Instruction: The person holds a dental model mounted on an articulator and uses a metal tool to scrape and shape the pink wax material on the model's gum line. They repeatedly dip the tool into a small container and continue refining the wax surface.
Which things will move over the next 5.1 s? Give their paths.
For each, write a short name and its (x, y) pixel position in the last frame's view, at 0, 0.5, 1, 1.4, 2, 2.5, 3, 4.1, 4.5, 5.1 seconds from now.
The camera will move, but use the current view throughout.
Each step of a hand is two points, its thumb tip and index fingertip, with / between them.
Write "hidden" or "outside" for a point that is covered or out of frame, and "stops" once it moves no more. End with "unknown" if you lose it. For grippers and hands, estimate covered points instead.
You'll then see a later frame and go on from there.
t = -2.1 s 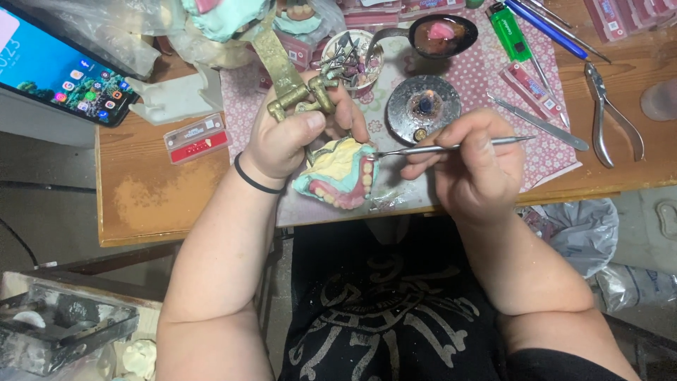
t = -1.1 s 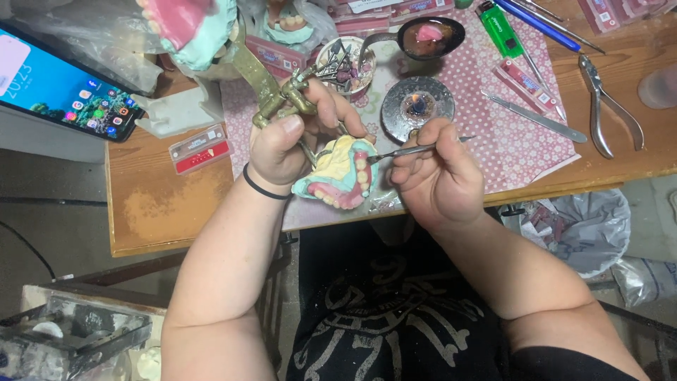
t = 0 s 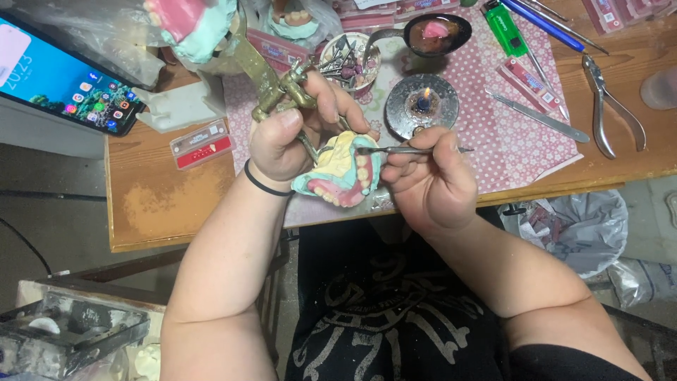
dental models on brass articulator: (336, 164) (333, 156) (333, 135) (342, 143) (339, 158) (337, 159) (339, 158) (326, 166) stops
metal wax carving tool: (416, 150) (420, 155) (492, 105) (491, 107) (443, 153) (441, 153) (493, 117) (432, 153) (432, 149) (422, 161)
left hand: (300, 120)/(329, 116) (288, 112)/(319, 107) (300, 93)/(314, 73) (324, 103)/(341, 82) (331, 113)/(322, 116) (326, 108)/(327, 116) (315, 96)/(345, 98) (327, 95)/(334, 108) stops
right hand: (447, 142)/(417, 144) (454, 150)/(420, 147) (508, 91)/(482, 96) (510, 92)/(487, 99) (442, 153)/(425, 147) (440, 155)/(427, 150) (495, 107)/(470, 109) (433, 153)/(419, 150) (435, 149)/(420, 145) (421, 166)/(411, 159)

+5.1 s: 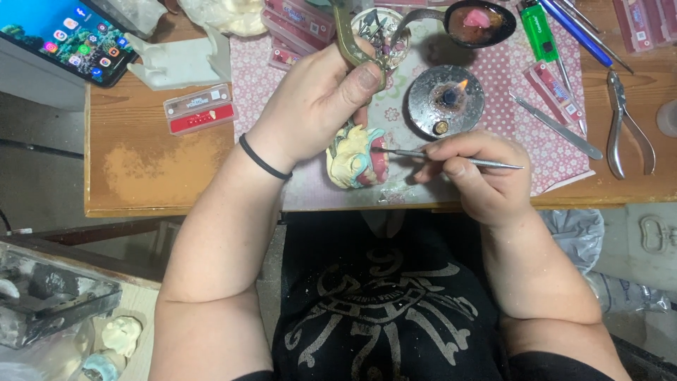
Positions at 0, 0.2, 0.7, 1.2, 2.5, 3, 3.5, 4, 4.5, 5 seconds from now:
dental models on brass articulator: (352, 152) (353, 152) (354, 154) (353, 146) (350, 156) (351, 154) (352, 151) (354, 143) (361, 132) (366, 133)
metal wax carving tool: (447, 158) (447, 159) (451, 150) (567, 54) (445, 147) (422, 178) (419, 192) (537, 106) (526, 111) (529, 113)
left hand: (374, 70)/(369, 88) (376, 71)/(370, 86) (380, 74)/(370, 90) (362, 75)/(372, 62) (374, 84)/(386, 65) (375, 80)/(389, 62) (376, 77)/(376, 73) (378, 90)/(371, 59) (350, 77)/(366, 36) (347, 85)/(367, 36)
right hand: (447, 163)/(435, 154) (445, 164)/(433, 156) (447, 153)/(436, 146) (593, 42)/(569, 41) (421, 146)/(415, 146) (395, 178)/(398, 174) (391, 187)/(396, 184) (560, 94)/(528, 96) (541, 98)/(519, 102) (544, 100)/(520, 103)

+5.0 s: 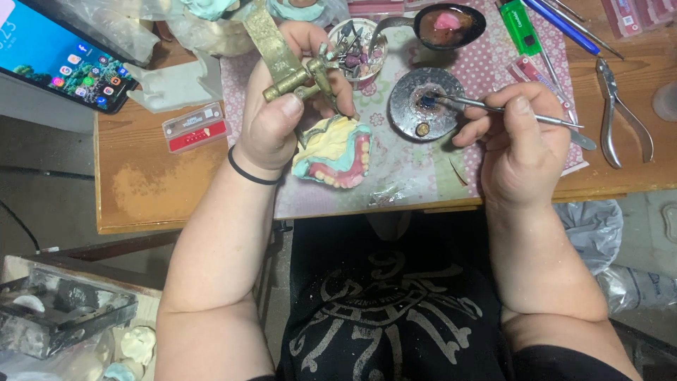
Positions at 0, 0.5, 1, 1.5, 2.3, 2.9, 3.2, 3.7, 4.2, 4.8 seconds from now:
metal wax carving tool: (504, 111) (504, 113) (432, 177) (425, 179) (433, 181) (440, 175) (442, 175) (434, 179) (433, 172) (425, 178)
left hand: (305, 102)/(329, 52) (294, 97)/(320, 46) (290, 89)/(315, 43) (286, 85)/(313, 41) (282, 84)/(309, 38) (284, 82)/(309, 39) (286, 80)/(311, 39) (294, 89)/(311, 44) (312, 99)/(322, 51) (318, 111)/(321, 56)
right hand: (515, 98)/(495, 102) (514, 99)/(496, 104) (445, 180)/(423, 172) (436, 184)/(419, 176) (447, 187)/(426, 178) (452, 183)/(437, 169) (452, 184)/(432, 170) (434, 187)/(417, 172) (428, 176)/(414, 164) (418, 186)/(408, 170)

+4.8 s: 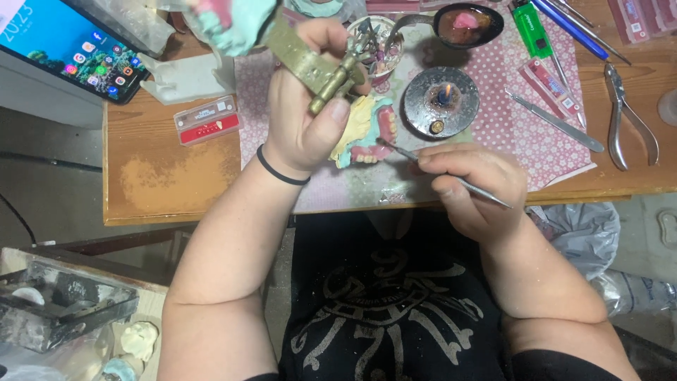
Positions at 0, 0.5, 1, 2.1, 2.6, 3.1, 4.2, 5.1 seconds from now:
dental models on brass articulator: (360, 124) (358, 116) (370, 112) stops
metal wax carving tool: (444, 173) (488, 169) (552, 62) (477, 133) (468, 147) (479, 139) (458, 135) (451, 142)
left hand: (348, 100)/(350, 48) (328, 127)/(313, 53) (358, 174)/(301, 96) (375, 173)/(346, 127) (374, 174)/(342, 127) (369, 176)/(337, 127) (381, 174)/(349, 125) (384, 173)/(356, 125)
right hand: (438, 180)/(426, 165) (475, 175)/(461, 153) (563, 50)/(542, 50) (481, 137)/(463, 128) (470, 154)/(453, 143) (482, 144)/(466, 134) (459, 142)/(445, 131) (452, 151)/(437, 137)

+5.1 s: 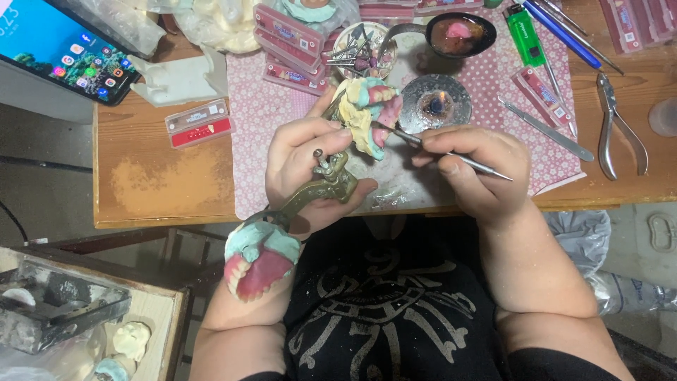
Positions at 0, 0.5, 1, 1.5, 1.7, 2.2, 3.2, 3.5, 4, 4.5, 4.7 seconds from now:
dental models on brass articulator: (359, 119) (354, 113) (348, 100) (348, 99) (350, 100) (349, 102) (352, 113) stops
metal wax carving tool: (443, 151) (494, 152) (523, 117) (527, 118) (526, 118) (525, 118) (434, 159) (436, 164) (446, 163) (451, 160) (446, 169)
left hand: (375, 182)/(346, 135) (372, 178)/(341, 134) (375, 175)/(339, 129) (372, 166)/(341, 130) (374, 167)/(343, 130) (373, 165)/(344, 131) (369, 171)/(348, 139) (366, 172)/(340, 140) (371, 175)/(335, 141) (367, 171)/(329, 139) (364, 169)/(325, 137)
right hand: (443, 160)/(429, 145) (488, 152)/(467, 145) (519, 101)/(501, 106) (522, 103)/(505, 108) (522, 103)/(505, 110) (523, 103)/(505, 110) (428, 154)/(416, 150) (437, 162)/(422, 154) (446, 163)/(424, 157) (454, 163)/(433, 156) (443, 173)/(423, 165)

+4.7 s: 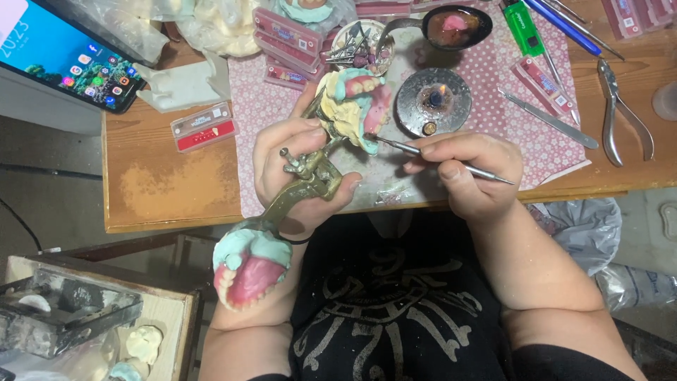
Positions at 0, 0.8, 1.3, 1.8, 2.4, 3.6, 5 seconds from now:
dental models on brass articulator: (345, 112) (341, 116) (336, 114) (337, 125) (331, 140) (334, 219) (368, 179)
metal wax carving tool: (442, 160) (449, 162) (512, 117) (556, 80) (557, 96) (504, 133) (504, 133)
left hand: (363, 165)/(323, 134) (337, 182)/(299, 134) (310, 167)/(276, 112) (282, 156)/(275, 102) (260, 130)/(275, 95) (314, 168)/(322, 83) (326, 148)/(363, 130)
right hand: (441, 165)/(422, 159) (455, 167)/(434, 155) (523, 99)/(504, 108) (561, 68)/(555, 68) (528, 125)/(539, 83) (351, 253)/(338, 195) (397, 229)/(388, 174)

